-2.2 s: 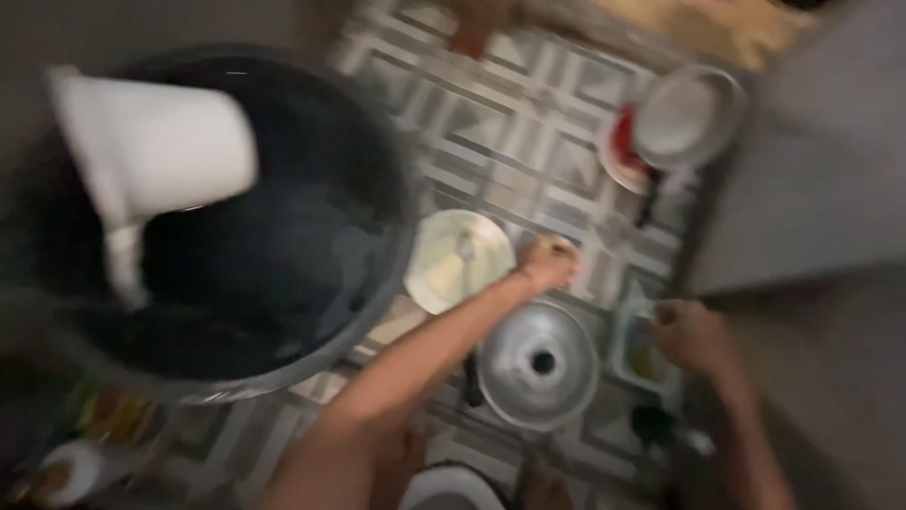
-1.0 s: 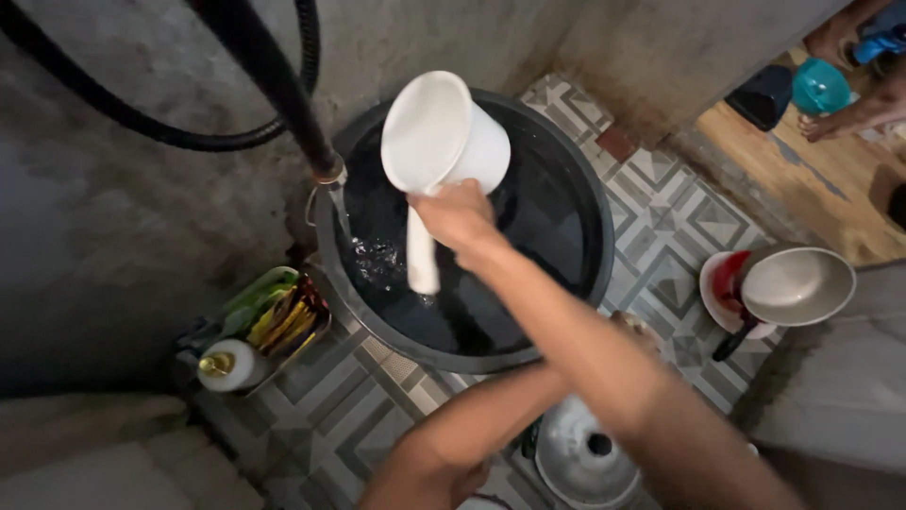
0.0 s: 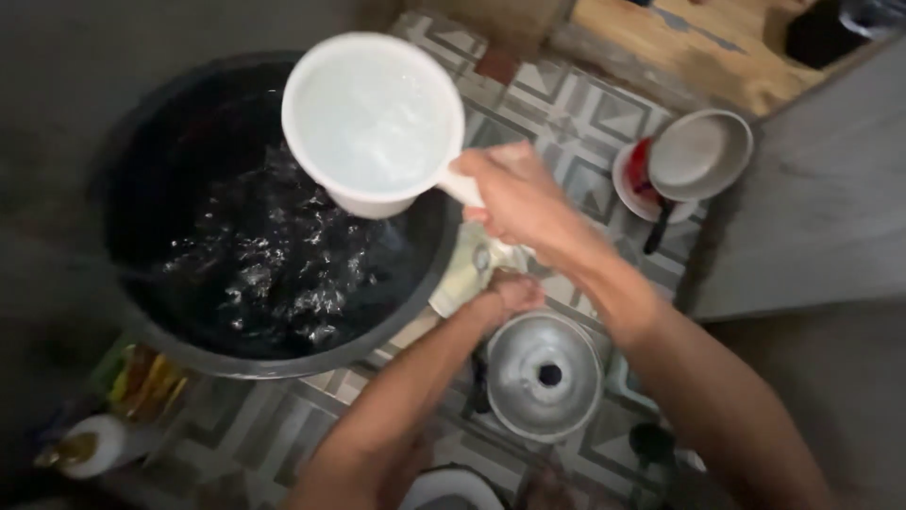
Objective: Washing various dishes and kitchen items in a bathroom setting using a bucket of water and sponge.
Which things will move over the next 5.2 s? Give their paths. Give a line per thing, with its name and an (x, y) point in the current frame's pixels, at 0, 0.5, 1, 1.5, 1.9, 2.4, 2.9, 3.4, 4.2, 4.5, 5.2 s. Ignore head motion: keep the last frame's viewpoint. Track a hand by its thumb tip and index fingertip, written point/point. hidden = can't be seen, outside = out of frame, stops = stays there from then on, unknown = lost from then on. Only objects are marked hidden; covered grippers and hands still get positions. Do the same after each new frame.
white plastic water dipper: (374, 125) (577, 212) (552, 245) (557, 215) (542, 225) (551, 236) (402, 62) (324, 189) (640, 173) (635, 260) (639, 278)
metal spoon: (480, 266) (480, 266) (480, 266) (480, 266) (480, 266) (496, 260) (512, 254) (530, 248) (566, 235) (573, 253) (576, 256)
left hand: (533, 280)/(540, 282) (592, 274)/(588, 255) (583, 282)/(580, 277) (551, 286)/(550, 291) (542, 291)/(532, 267) (503, 266)/(481, 251) (524, 242)/(526, 243) (555, 203)/(555, 224) (558, 232)/(576, 232) (579, 249)/(572, 260) (579, 259)/(574, 259)
right hand: (458, 160)/(456, 192) (614, 277)/(618, 270) (569, 282)/(578, 272) (567, 259)/(578, 241) (577, 268)/(583, 269) (602, 278)/(610, 268) (556, 176)/(560, 152) (376, 229)/(377, 225) (715, 253)/(701, 252) (692, 310)/(681, 322) (684, 323)/(685, 334)

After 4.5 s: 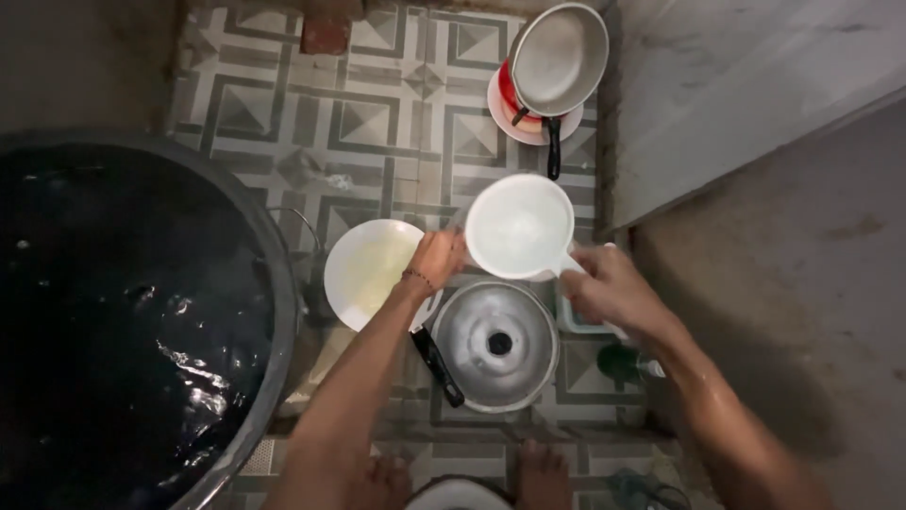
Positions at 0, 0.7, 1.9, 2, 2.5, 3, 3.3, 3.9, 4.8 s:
white plastic water dipper: (520, 227) (531, 242) (535, 219) (530, 215) (529, 186) (643, 159) (693, 210) (737, 232) (77, 208)
metal spoon: (453, 246) (459, 247) (472, 246) (469, 247) (466, 238) (517, 283) hidden hidden hidden
left hand: (462, 237)/(462, 249) (467, 246)/(464, 246) (473, 253)/(477, 245) (473, 255)/(476, 248) (467, 236)/(470, 230) (521, 286)/(516, 279) (647, 429)/(645, 423) outside (431, 336)/(429, 312)
right hand: (568, 274)/(564, 289) (568, 287)/(577, 294) (547, 283)/(564, 263) (544, 288)/(562, 253) (543, 287)/(555, 264) (686, 258)/(706, 224) (766, 313)/(783, 277) (802, 355)/(816, 340) (246, 290)/(217, 260)

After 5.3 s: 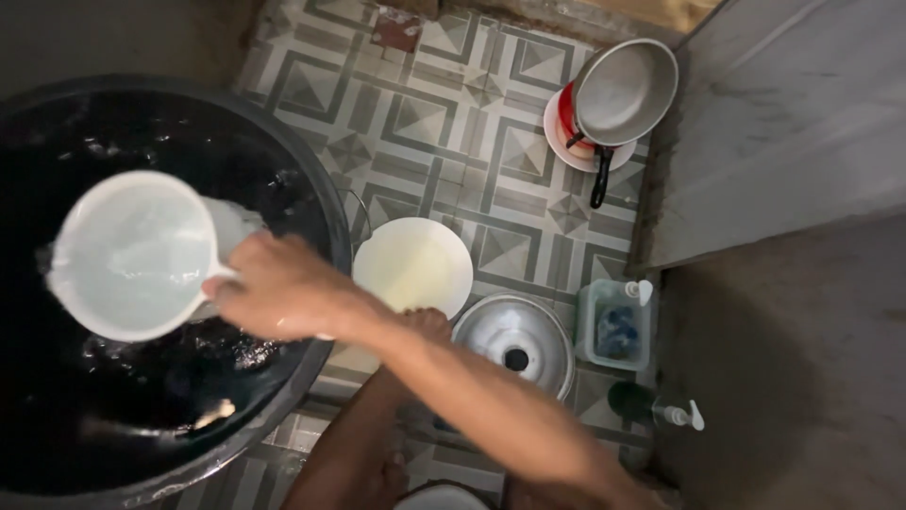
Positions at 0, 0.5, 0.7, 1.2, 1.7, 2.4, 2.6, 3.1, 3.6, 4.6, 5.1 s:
white plastic water dipper: (144, 255) (259, 94) (441, 83) (523, 217) (487, 245) (501, 200) (513, 205) (486, 182) (512, 151) (552, 126) (526, 133)
white plate with yellowish center: (412, 272) (407, 257) (409, 238) (434, 227) (415, 230) (412, 241) (415, 238) (429, 238) (450, 204) (445, 214) (445, 203)
left hand: (452, 310)/(450, 296) (432, 289)/(433, 281) (427, 257)/(430, 252) (385, 219)/(394, 222) (355, 229)/(370, 244) (398, 230)/(389, 242) (396, 227)/(386, 241) (380, 219)/(395, 248) (466, 232)/(453, 206) (457, 254)/(466, 242) (461, 226)/(469, 220)
right hand: (213, 292)/(227, 297) (399, 162)/(383, 193) (539, 160)/(519, 189) (585, 263)/(582, 275) (533, 288)/(541, 287) (527, 247)/(540, 245) (542, 253)/(555, 249) (516, 239)/(527, 231) (560, 207)/(562, 200) (573, 206)/(584, 190) (559, 249)/(570, 216)

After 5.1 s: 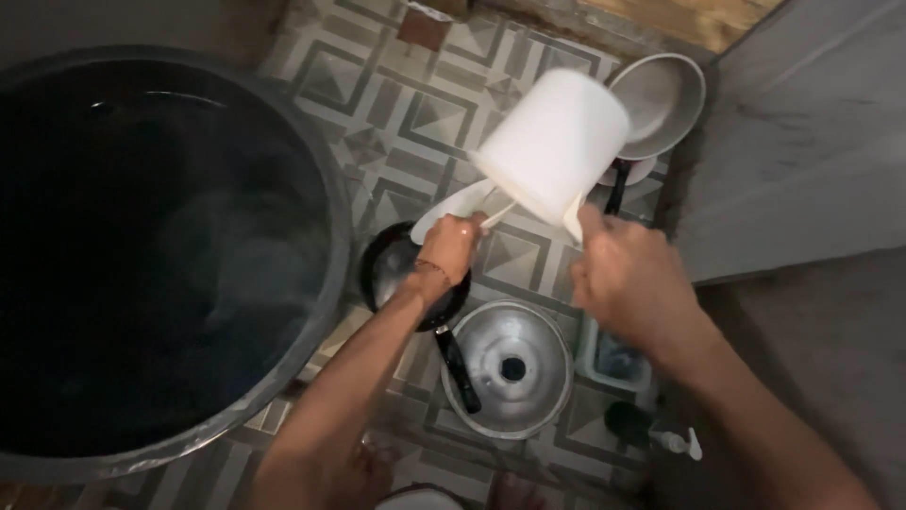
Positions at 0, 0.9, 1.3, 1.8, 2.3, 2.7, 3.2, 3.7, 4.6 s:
white plastic water dipper: (552, 146) (741, 154) (663, 140) (429, 65) (133, 224) (65, 203) (438, 128) (485, 216) (523, 195)
white plate with yellowish center: (460, 210) (576, 226) (551, 213) stops
small black frying pan: (411, 275) (411, 275) (411, 275) (409, 254) (398, 221) (401, 191) (412, 223) (403, 215) (415, 179)
left hand: (473, 231)/(482, 226) (553, 272)/(556, 267) (505, 269)/(506, 241) (444, 287)/(444, 261) (404, 294)/(411, 270) (416, 262)/(413, 259) (402, 254)/(431, 268) (405, 251)/(428, 266) (421, 185)/(450, 192)
right hand: (577, 269)/(591, 236) (764, 281)/(779, 250) (684, 248)/(698, 229) (484, 217)/(488, 177) (220, 299)/(208, 290) (178, 242)/(188, 261) (536, 213)/(501, 197) (528, 254)/(534, 268) (576, 263)/(586, 246)

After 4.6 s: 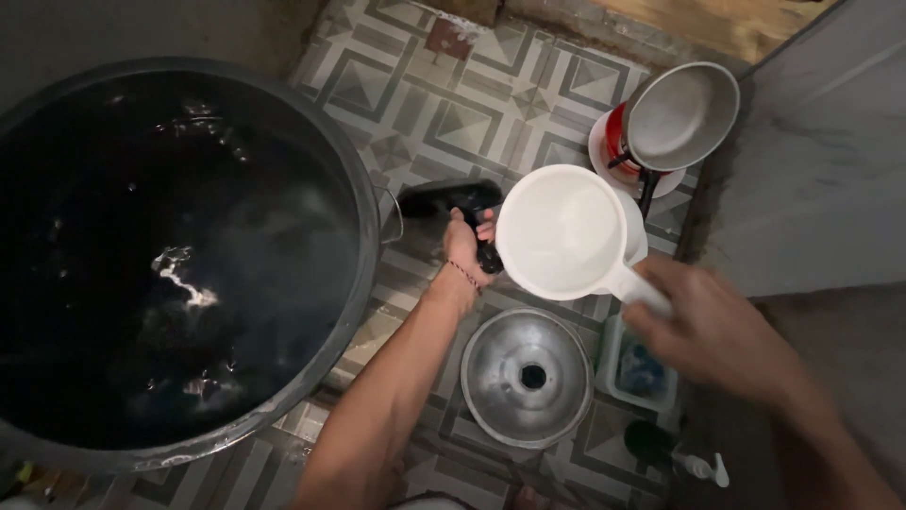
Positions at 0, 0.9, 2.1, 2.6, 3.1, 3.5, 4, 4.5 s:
white plastic water dipper: (566, 232) (552, 197) (560, 75) (772, 78) (885, 143) (840, 156) (728, 136) (180, 170)
small black frying pan: (450, 200) (440, 203) (436, 212) (466, 174) (536, 141) (556, 141) (539, 148) (539, 148)
metal pot lid with black knob: (529, 377) (529, 377) (529, 377) (529, 377) (529, 377) (529, 377) (532, 383) (513, 310)
left hand: (456, 206)/(484, 215) (452, 294)/(429, 256) (452, 293)/(435, 269) (474, 237)/(474, 228) (521, 221)/(514, 184) (530, 217)/(528, 187) (527, 396)/(545, 383) (473, 313)/(488, 299)
right hand: (620, 308)/(629, 289) (588, 265)/(599, 255) (568, 206)/(579, 183) (719, 225)/(743, 199) (799, 289)/(830, 267) (781, 292)/(806, 270) (696, 278)/(711, 245) (317, 269)/(305, 243)

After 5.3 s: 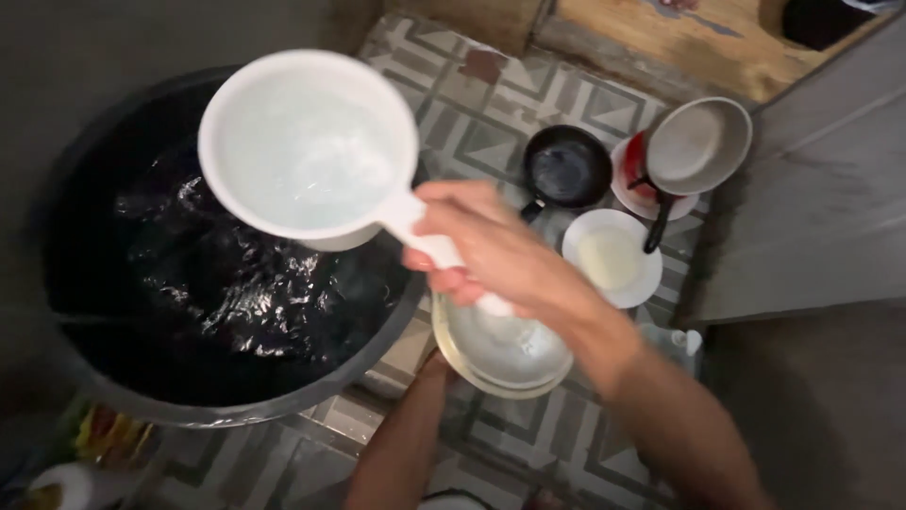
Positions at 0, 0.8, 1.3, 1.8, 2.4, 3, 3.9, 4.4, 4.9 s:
white plastic water dipper: (309, 149) (615, 355) (555, 382) (575, 356) (589, 318) (645, 242) (544, 229) (554, 186) (680, 136)
metal pot lid with black knob: (503, 334) (485, 304) (460, 336) (458, 343) (467, 311) (490, 265) (471, 279) (478, 301) (468, 273)
left hand: (480, 304)/(459, 273) (475, 311)/(469, 289) (439, 326)/(440, 310) (428, 323)/(438, 310) (431, 331)/(447, 320) (471, 278)/(481, 285) (477, 263)/(472, 281) (471, 273)/(461, 293) (458, 259)/(471, 269)
right hand: (417, 227)/(397, 229) (684, 428)/(670, 407) (609, 459)/(599, 412) (614, 429)/(607, 405) (643, 390)/(645, 369) (709, 326)/(702, 309) (574, 313)/(578, 268) (583, 285)/(585, 249) (673, 252)/(688, 234)

